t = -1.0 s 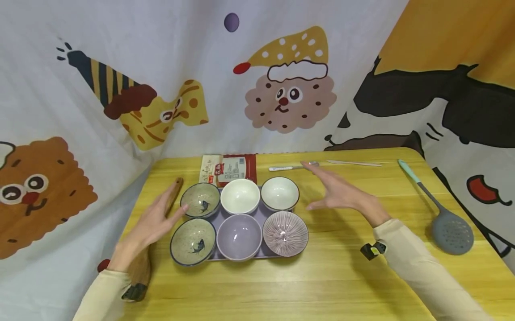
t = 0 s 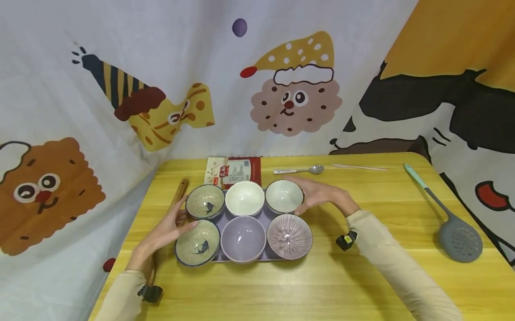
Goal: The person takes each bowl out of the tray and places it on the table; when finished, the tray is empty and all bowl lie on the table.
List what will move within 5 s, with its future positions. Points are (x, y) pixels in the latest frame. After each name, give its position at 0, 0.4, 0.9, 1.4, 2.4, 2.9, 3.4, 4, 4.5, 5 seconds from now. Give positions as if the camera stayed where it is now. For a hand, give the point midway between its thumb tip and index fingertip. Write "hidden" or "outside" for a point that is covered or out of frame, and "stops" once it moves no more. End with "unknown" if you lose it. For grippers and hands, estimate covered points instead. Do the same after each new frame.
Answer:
white bowl with dark rim: (285, 197) (285, 197) (288, 194) (300, 187) (351, 182) (372, 180) (390, 181) (398, 182) stops
plain white bowl: (245, 200) (245, 200) (245, 200) (245, 200) (248, 199) (252, 199) (256, 199) (261, 198) stops
beige bowl with blue fish: (205, 202) (205, 202) (205, 202) (205, 202) (209, 203) (212, 203) (217, 203) (222, 204) stops
left hand: (191, 208) (191, 207) (191, 206) (191, 206) (193, 208) (195, 209) (197, 211) (200, 211) (202, 207) (200, 204)
right hand: (288, 198) (289, 198) (293, 194) (305, 188) (357, 184) (379, 183) (398, 181) (407, 183) stops

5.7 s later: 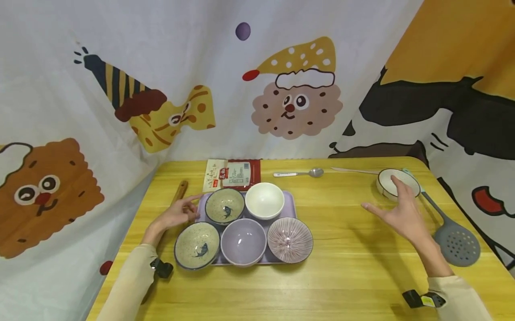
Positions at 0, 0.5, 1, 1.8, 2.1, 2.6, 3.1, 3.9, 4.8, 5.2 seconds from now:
pink striped bowl: (290, 240) (290, 240) (290, 240) (290, 239) (292, 238) (307, 229) (337, 224) (386, 219) (415, 228) (415, 227)
right hand: (383, 190) (328, 215) (299, 239) (295, 242) (296, 240) (310, 232) (341, 228) (391, 223) (424, 231) (424, 231)

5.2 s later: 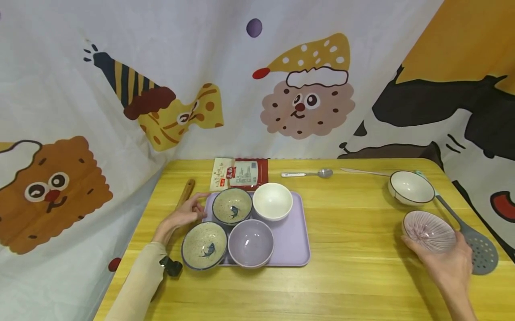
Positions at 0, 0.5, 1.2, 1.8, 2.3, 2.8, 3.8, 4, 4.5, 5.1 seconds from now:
plain white bowl: (273, 202) (273, 202) (273, 202) (273, 202) (273, 202) (273, 202) (272, 201) (275, 199) (288, 191) (308, 188)
right hand: (438, 237) (438, 234) (409, 204) (351, 185) (313, 189) (282, 201) (275, 203) (277, 199) (293, 193) (313, 190)

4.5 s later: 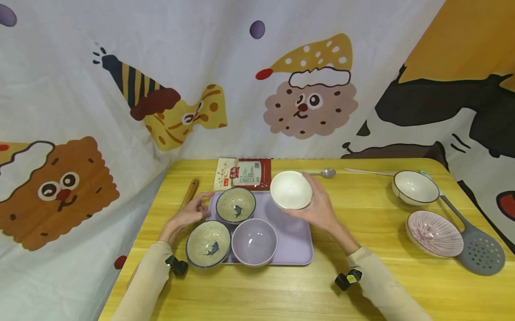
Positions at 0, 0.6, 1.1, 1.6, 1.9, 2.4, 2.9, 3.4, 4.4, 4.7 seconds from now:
plain white bowl: (291, 191) (311, 188) (331, 186) (347, 189) (355, 190) (363, 190) (368, 189) stops
right hand: (295, 192) (316, 189) (337, 188) (352, 191) (361, 191) (369, 190) (373, 188) (376, 187) (305, 199) (288, 212)

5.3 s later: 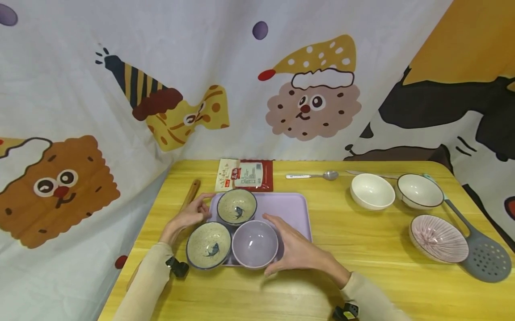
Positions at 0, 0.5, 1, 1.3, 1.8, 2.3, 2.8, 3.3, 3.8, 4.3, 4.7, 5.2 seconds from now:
purple bowl: (255, 244) (255, 245) (259, 244) (268, 240) (294, 233) (325, 236) (353, 236) (371, 235) (385, 237) stops
right hand: (265, 245) (261, 246) (262, 245) (271, 241) (298, 235) (329, 238) (359, 239) (378, 239) (390, 241) (393, 240) (394, 236) (369, 208)

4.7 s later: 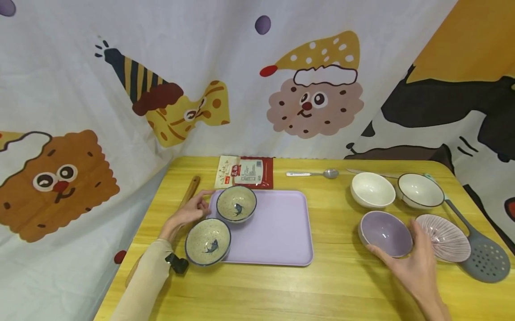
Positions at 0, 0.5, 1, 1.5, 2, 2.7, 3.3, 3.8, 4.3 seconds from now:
beige bowl with blue fish: (236, 204) (236, 204) (236, 204) (236, 204) (236, 204) (236, 203) (244, 198) (265, 191) (289, 182)
right hand: (394, 235) (369, 207) (322, 192) (278, 190) (249, 199) (241, 203) (249, 200) (269, 193) (294, 185)

